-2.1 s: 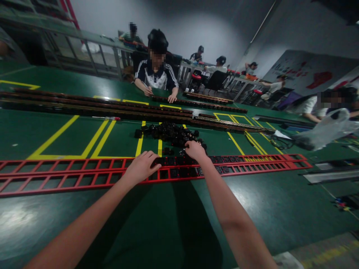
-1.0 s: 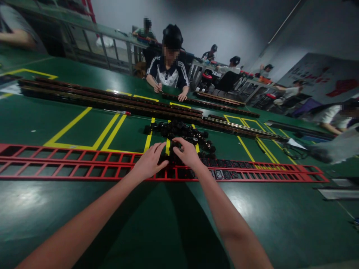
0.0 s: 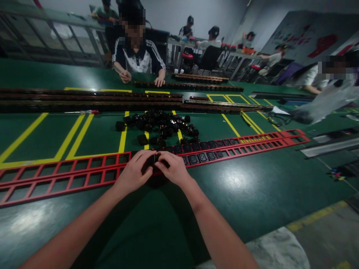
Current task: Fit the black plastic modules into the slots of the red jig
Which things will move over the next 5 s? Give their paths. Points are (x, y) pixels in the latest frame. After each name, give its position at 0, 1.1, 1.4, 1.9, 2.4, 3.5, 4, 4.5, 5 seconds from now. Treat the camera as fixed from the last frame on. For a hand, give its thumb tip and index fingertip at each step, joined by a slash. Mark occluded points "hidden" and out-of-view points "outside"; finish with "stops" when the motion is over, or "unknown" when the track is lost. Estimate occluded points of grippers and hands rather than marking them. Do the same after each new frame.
black plastic module: (159, 158) (158, 161) (158, 161) (157, 165) (157, 167) (156, 168) stops
left hand: (149, 164)/(156, 153) (152, 164)/(154, 160) (148, 167)/(155, 162) (151, 166)/(154, 162) (151, 168)/(155, 166) (150, 166)/(153, 167) (147, 167)/(153, 168) stops
right hand: (155, 163)/(157, 163) (162, 160)/(155, 157) (161, 162)/(153, 155) (156, 169)/(151, 159) (158, 170)/(150, 159) (154, 170)/(150, 161) (154, 171)/(151, 163) (156, 169)/(152, 166) (156, 169)/(153, 166)

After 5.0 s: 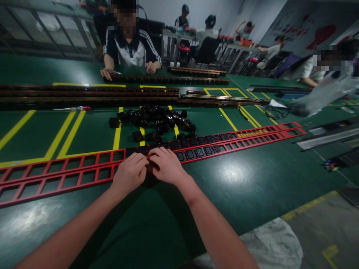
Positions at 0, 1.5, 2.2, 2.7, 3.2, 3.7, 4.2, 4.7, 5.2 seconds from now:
black plastic module: (137, 136) (128, 139) (123, 139) (127, 143) (132, 157) (131, 161) stops
left hand: (143, 163)/(148, 167) (135, 147)/(132, 138) (126, 145)/(126, 133) (130, 145)/(127, 135) (137, 161)/(132, 152) (142, 166)/(140, 156) (144, 168)/(141, 161) (143, 167)/(142, 159) (139, 164)/(139, 161)

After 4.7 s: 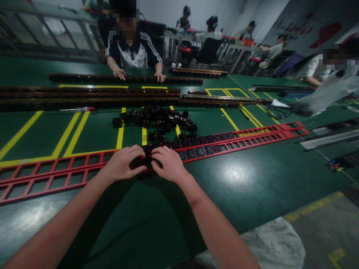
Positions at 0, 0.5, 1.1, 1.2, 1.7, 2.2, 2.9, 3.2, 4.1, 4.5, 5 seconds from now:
left hand: (145, 166)/(144, 158) (142, 163)/(142, 160) (144, 163)/(137, 161) (143, 162)/(136, 161) (140, 153)/(133, 162) (140, 154)/(130, 164) (142, 156)/(134, 160) (142, 157)/(135, 161) (145, 158)/(148, 144) (145, 157)/(148, 144) (120, 127)/(115, 117)
right hand: (152, 161)/(150, 159) (151, 162)/(150, 159) (151, 161)/(150, 159) (151, 161)/(149, 159) (151, 161)/(149, 159) (151, 161)/(149, 159) (151, 160)/(149, 159) (152, 160)/(149, 159) (151, 161)/(149, 159) (146, 162)/(149, 146) (146, 161)/(150, 145)

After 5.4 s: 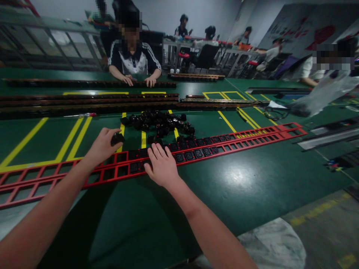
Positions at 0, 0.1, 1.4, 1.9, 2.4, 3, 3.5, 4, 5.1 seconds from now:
black plastic module: (117, 139) (111, 154) (118, 156) stops
left hand: (121, 143)/(120, 133) (119, 153)/(117, 144) (122, 160)/(124, 146) (121, 160)/(125, 147) (121, 160)/(125, 149) (120, 158)/(123, 152) (121, 158)/(124, 151) (121, 158)/(126, 151) (126, 127)/(126, 121)
right hand: (145, 164)/(148, 148) (145, 163)/(148, 148) (145, 163)/(148, 150) (146, 163)/(148, 150) (145, 163)/(148, 150) (145, 163)/(148, 151) (155, 157)/(153, 149) (148, 144)/(145, 138) (151, 142)/(151, 143)

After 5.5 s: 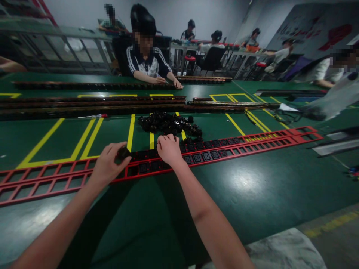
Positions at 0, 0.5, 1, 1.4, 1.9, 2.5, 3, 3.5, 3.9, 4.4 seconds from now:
black plastic module: (123, 154) (130, 161) (130, 163) (129, 164) (129, 169) (130, 171) stops
left hand: (129, 154)/(127, 143) (130, 165)/(136, 153) (132, 166)/(138, 153) (132, 167)/(136, 156) (130, 172)/(137, 158) (130, 173)/(140, 164) (131, 174)/(139, 167) stops

